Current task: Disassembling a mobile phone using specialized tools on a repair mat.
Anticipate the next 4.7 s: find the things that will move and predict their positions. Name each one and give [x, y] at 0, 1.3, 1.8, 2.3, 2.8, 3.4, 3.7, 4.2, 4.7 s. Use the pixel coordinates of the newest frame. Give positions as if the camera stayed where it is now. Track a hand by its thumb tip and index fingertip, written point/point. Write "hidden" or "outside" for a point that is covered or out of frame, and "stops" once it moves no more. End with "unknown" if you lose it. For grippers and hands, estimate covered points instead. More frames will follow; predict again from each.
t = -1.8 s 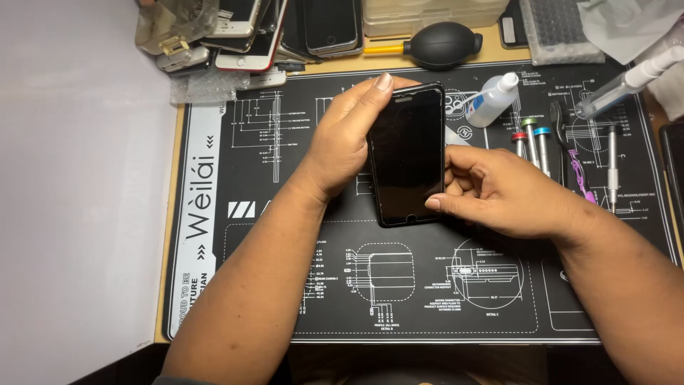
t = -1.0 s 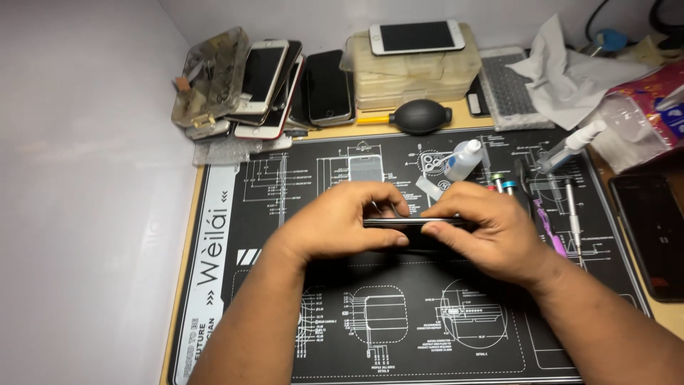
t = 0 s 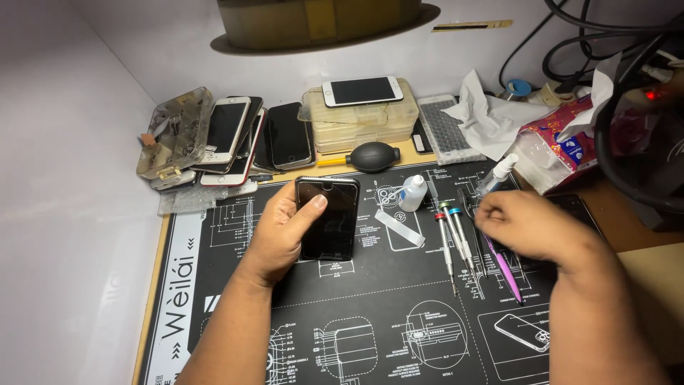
black smartphone: [327, 219] [374, 260] [375, 259] [377, 259] [382, 264] [379, 260] [380, 261] [377, 260] [375, 259]
silver screwdriver with black cap: hidden [486, 224] [468, 221] [467, 224] [470, 228] [466, 212] [467, 214] [460, 213] [457, 213]
left hand: [323, 198]/[329, 194] [381, 264]/[388, 255] [383, 262]/[390, 253] [385, 264]/[391, 253] [394, 268]/[392, 262] [389, 260]/[389, 255] [389, 259]/[389, 256] [386, 257]/[386, 255] [384, 256]/[380, 257]
right hand: [483, 221]/[489, 232] [461, 236]/[585, 178] [445, 240]/[536, 176] [438, 245]/[532, 181] [461, 251]/[534, 184] [475, 220]/[511, 163] [475, 227]/[518, 170] [456, 233]/[511, 164] [441, 233]/[508, 166]

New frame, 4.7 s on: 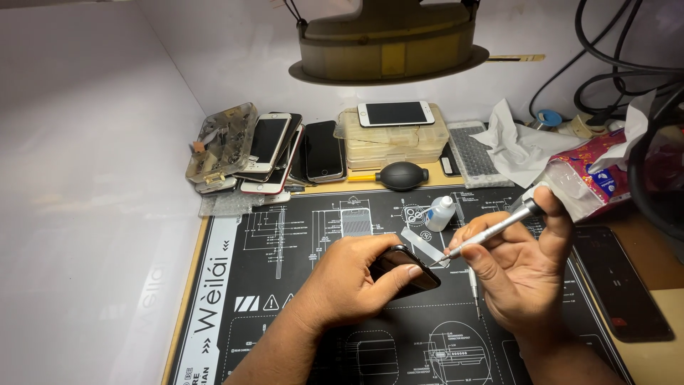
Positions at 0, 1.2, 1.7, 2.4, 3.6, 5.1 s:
black smartphone: [404, 272] [383, 262] [347, 257] [323, 288] [355, 281] [358, 283]
silver screwdriver with black cap: [488, 233] [434, 250] [422, 248] [383, 240] [435, 237] [436, 243]
left hand: [414, 269]/[408, 271] [395, 261]/[372, 264] [360, 250]/[348, 238] [348, 282]/[325, 269] [378, 274]/[376, 273] [380, 272]/[372, 273]
right hand: [470, 252]/[540, 191] [410, 258]/[404, 259] [418, 252]/[418, 252] [387, 240]/[381, 238] [431, 249]/[468, 197] [451, 242]/[464, 208]

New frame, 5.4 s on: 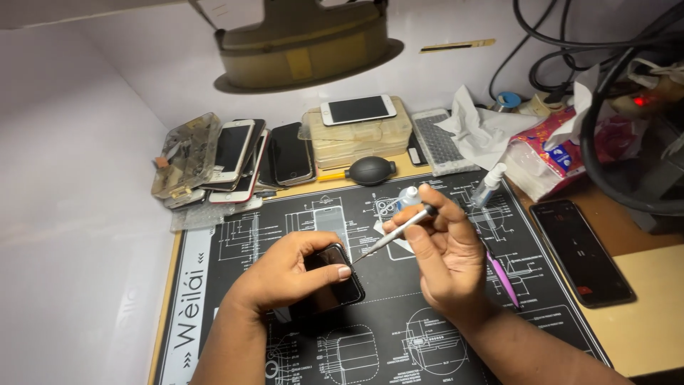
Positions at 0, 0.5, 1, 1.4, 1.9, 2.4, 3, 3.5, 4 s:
black smartphone: [328, 281] [328, 282] [327, 281] [326, 279] [328, 275] [331, 270] [275, 247] [271, 248] [268, 247]
silver screwdriver with black cap: [394, 234] [392, 235] [390, 238] [392, 231] [384, 236] [366, 245] [356, 225] [341, 234] [332, 231]
left hand: [348, 269]/[337, 272] [347, 269]/[336, 272] [348, 270]/[336, 273] [347, 268]/[329, 273] [348, 267]/[336, 268] [351, 262]/[327, 263] [279, 203]/[276, 211] [274, 204]/[273, 211] [268, 204]/[267, 212]
right hand: [413, 232]/[422, 193] [401, 242]/[420, 194] [392, 248]/[424, 198] [391, 245]/[427, 186] [368, 253]/[364, 241] [359, 247]/[379, 260] [362, 227]/[365, 226] [354, 238]/[357, 233] [347, 234]/[355, 226]

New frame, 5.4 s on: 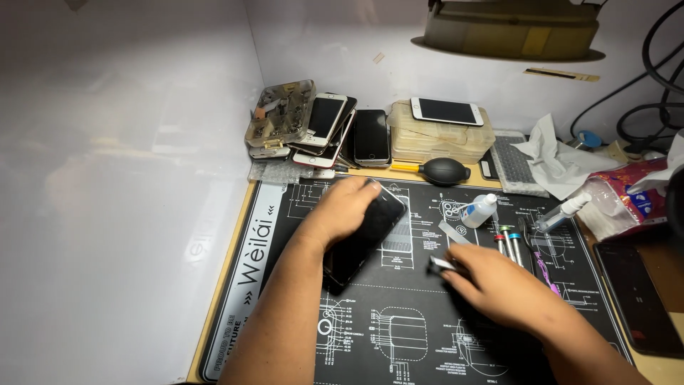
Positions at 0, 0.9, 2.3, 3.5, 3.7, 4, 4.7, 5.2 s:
black smartphone: [363, 235] [406, 272] [389, 274] [390, 274] [391, 274] [396, 270] [420, 223] [395, 230]
silver screwdriver with black cap: [446, 266] [480, 292] stops
small dropper bottle with blue label: [479, 211] [479, 211] [499, 193] [512, 189] stops
left hand: [377, 183]/[372, 183] [441, 315]/[428, 249] [399, 289]/[412, 243] [398, 222]/[385, 234] [406, 284]/[396, 248] [415, 307]/[402, 246] [415, 203]/[432, 204] [397, 225]/[406, 222]
right hand: [446, 278]/[455, 272] [509, 274]/[514, 256] [484, 207]/[504, 189] [538, 240]/[569, 257] [532, 252]/[552, 260] [521, 260]/[530, 265] [467, 242]/[473, 246] [467, 249]/[470, 243]

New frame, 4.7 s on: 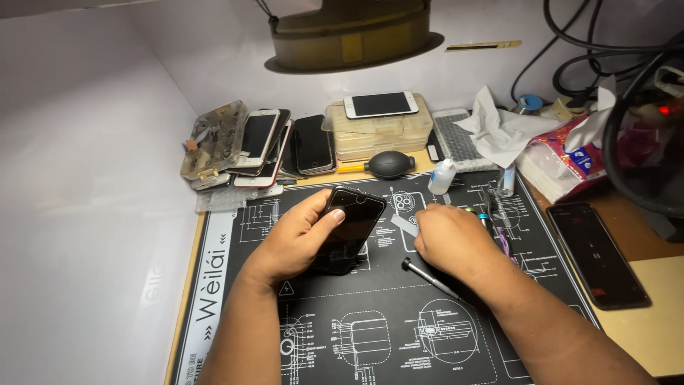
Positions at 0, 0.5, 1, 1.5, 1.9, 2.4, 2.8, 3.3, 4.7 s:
black smartphone: [346, 230] [323, 242] [327, 244] [325, 244] [331, 246] [337, 246] [338, 244] [358, 249] [356, 251]
flat metal pry tool: [408, 227] [408, 232] [409, 209] [407, 221] [415, 199] [426, 196] [454, 212] [441, 231] [420, 231]
left hand: [341, 210]/[360, 207] [329, 235]/[338, 230] [327, 217]/[363, 208] [312, 208]/[361, 201] [325, 210]/[370, 215] [336, 216]/[377, 217] [332, 216]/[377, 214] [354, 223]/[392, 228] [359, 216]/[393, 238]
right hand: [420, 232]/[429, 234] [419, 240]/[423, 233] [418, 218]/[416, 216] [408, 227]/[403, 219] [406, 207]/[404, 212] [411, 203]/[410, 206] [431, 217]/[439, 204] [416, 229]/[423, 230] [394, 225]/[395, 222]

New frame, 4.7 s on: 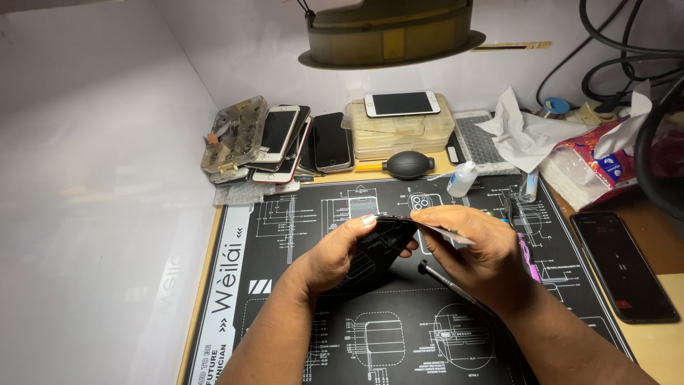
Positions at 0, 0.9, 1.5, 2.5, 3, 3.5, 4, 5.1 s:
black smartphone: [376, 250] [391, 258] [397, 256] [397, 251] [386, 270] [371, 306] [349, 303] [341, 305]
flat metal pry tool: [445, 233] [462, 226] [455, 226] [451, 222] [436, 244] [431, 301] [417, 307] [415, 302]
left hand: [380, 215]/[413, 239] [396, 239]/[432, 249] [416, 271]/[429, 258] [413, 268]/[417, 267] [391, 285]/[394, 243] [386, 310]/[371, 298] [361, 311]/[340, 291] [355, 318]/[323, 294]
right hand: [417, 225]/[418, 223] [434, 241]/[431, 235] [430, 250]/[428, 240] [426, 249]/[424, 237] [413, 260]/[410, 254] [410, 303]/[403, 304] [391, 313]/[386, 301] [389, 314]/[379, 307]

